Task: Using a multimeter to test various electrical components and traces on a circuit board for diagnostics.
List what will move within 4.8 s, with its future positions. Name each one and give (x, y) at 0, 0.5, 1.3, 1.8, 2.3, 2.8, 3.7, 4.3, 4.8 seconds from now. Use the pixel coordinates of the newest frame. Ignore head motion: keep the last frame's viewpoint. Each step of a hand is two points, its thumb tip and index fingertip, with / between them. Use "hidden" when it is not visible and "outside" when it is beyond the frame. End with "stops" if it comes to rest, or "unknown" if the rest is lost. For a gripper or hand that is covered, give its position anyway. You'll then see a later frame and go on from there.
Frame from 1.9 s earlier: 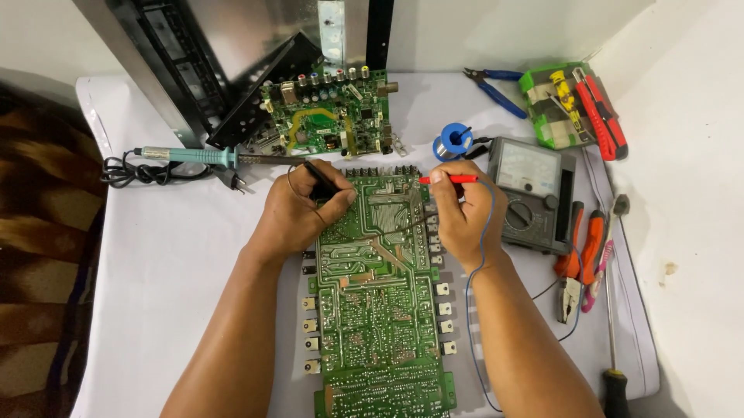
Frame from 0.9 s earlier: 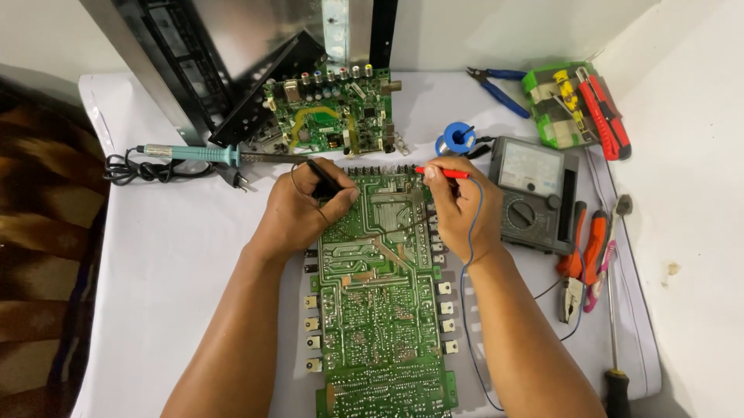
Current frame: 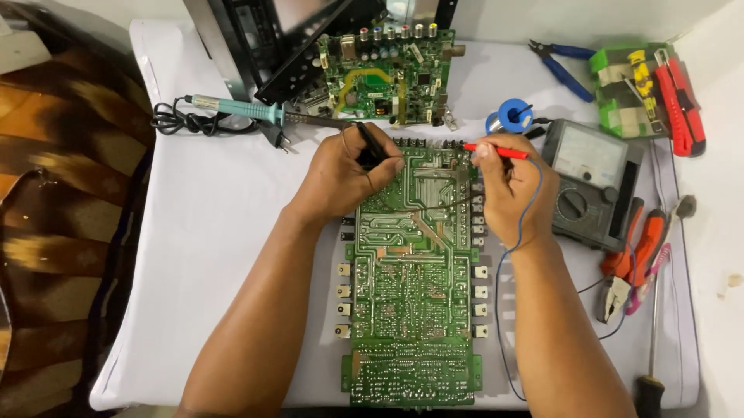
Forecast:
black multimeter probe: (373, 144) (381, 150) (381, 148) (382, 149) (381, 149) (380, 147) (421, 180) stops
left hand: (399, 164)/(396, 156) (410, 171)/(406, 158) (409, 168)/(405, 156) (410, 168)/(405, 156) (410, 171)/(407, 158) (412, 167)/(407, 155) (440, 177)/(446, 162) (444, 179)/(453, 166) (444, 178)/(453, 163)

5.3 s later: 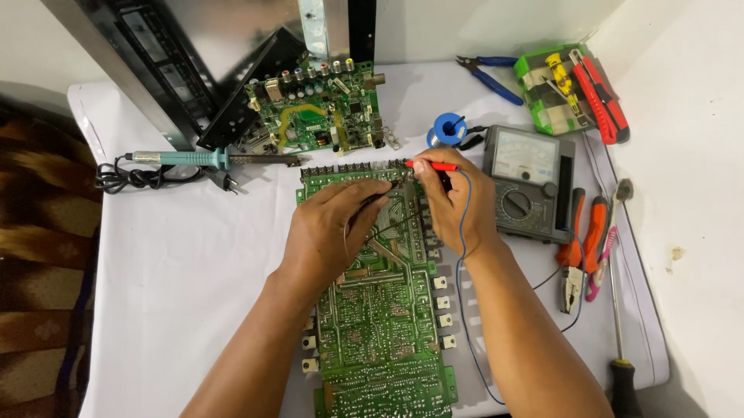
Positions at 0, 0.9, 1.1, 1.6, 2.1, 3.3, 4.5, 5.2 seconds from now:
black multimeter probe: (367, 201) (365, 203) (364, 202) (361, 200) (317, 184) stops
left hand: (383, 198)/(389, 185) (381, 199)/(388, 185) (380, 199)/(387, 185) (377, 195)/(382, 183) (330, 184)/(333, 177) (323, 191)/(326, 184) stops

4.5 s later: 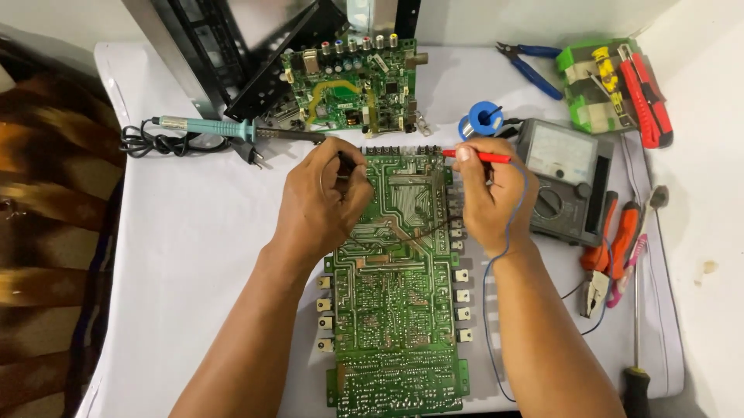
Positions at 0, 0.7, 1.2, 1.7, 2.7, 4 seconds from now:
right hand: (467, 144)/(458, 152) (463, 149)/(455, 166) (462, 148)/(452, 166) (462, 150)/(453, 167) (452, 158)/(450, 161) (455, 157)/(452, 161)

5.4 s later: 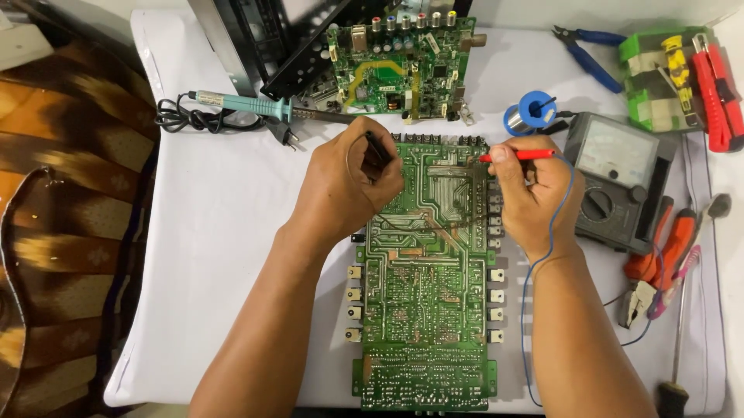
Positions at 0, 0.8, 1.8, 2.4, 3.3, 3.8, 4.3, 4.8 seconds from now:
black multimeter probe: (378, 149) (379, 149) (372, 148) (371, 146) (365, 146) (364, 146) (362, 146) (344, 129)
left hand: (391, 164)/(388, 152) (393, 164)/(390, 152) (387, 163)/(384, 151) (387, 164)/(382, 151) (384, 163)/(377, 151) (382, 162)/(377, 150) (381, 162)/(376, 150) (365, 139)/(358, 130)

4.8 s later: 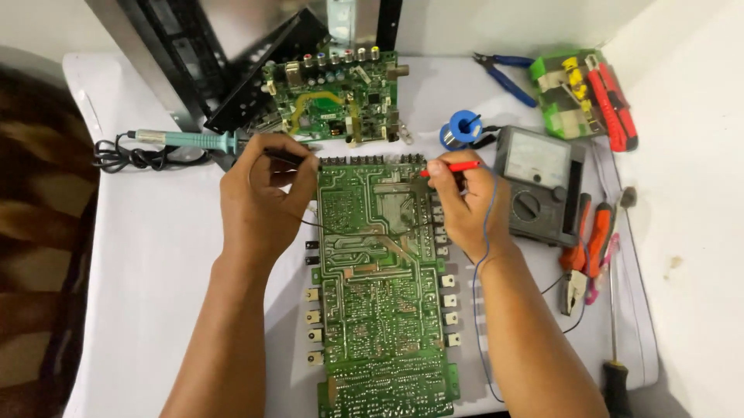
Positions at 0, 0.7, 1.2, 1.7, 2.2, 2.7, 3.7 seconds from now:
red multimeter probe: (451, 168) (454, 167) (456, 168) (454, 167) (462, 153) (460, 165) (468, 166)
black multimeter probe: (287, 157) (284, 150) (284, 148) (283, 151) (280, 142) (283, 153) (284, 153)
left hand: (309, 164)/(301, 157) (305, 159)/(303, 154) (305, 156)/(301, 152) (304, 157)/(300, 155) (304, 159)/(300, 157) (303, 159)/(300, 157) (308, 157)/(297, 184)
right hand: (435, 163)/(433, 173) (435, 158)/(434, 166) (435, 159)/(432, 166) (437, 157)/(433, 165) (450, 154)/(446, 157) (444, 161)/(440, 158) (461, 169)/(450, 170)

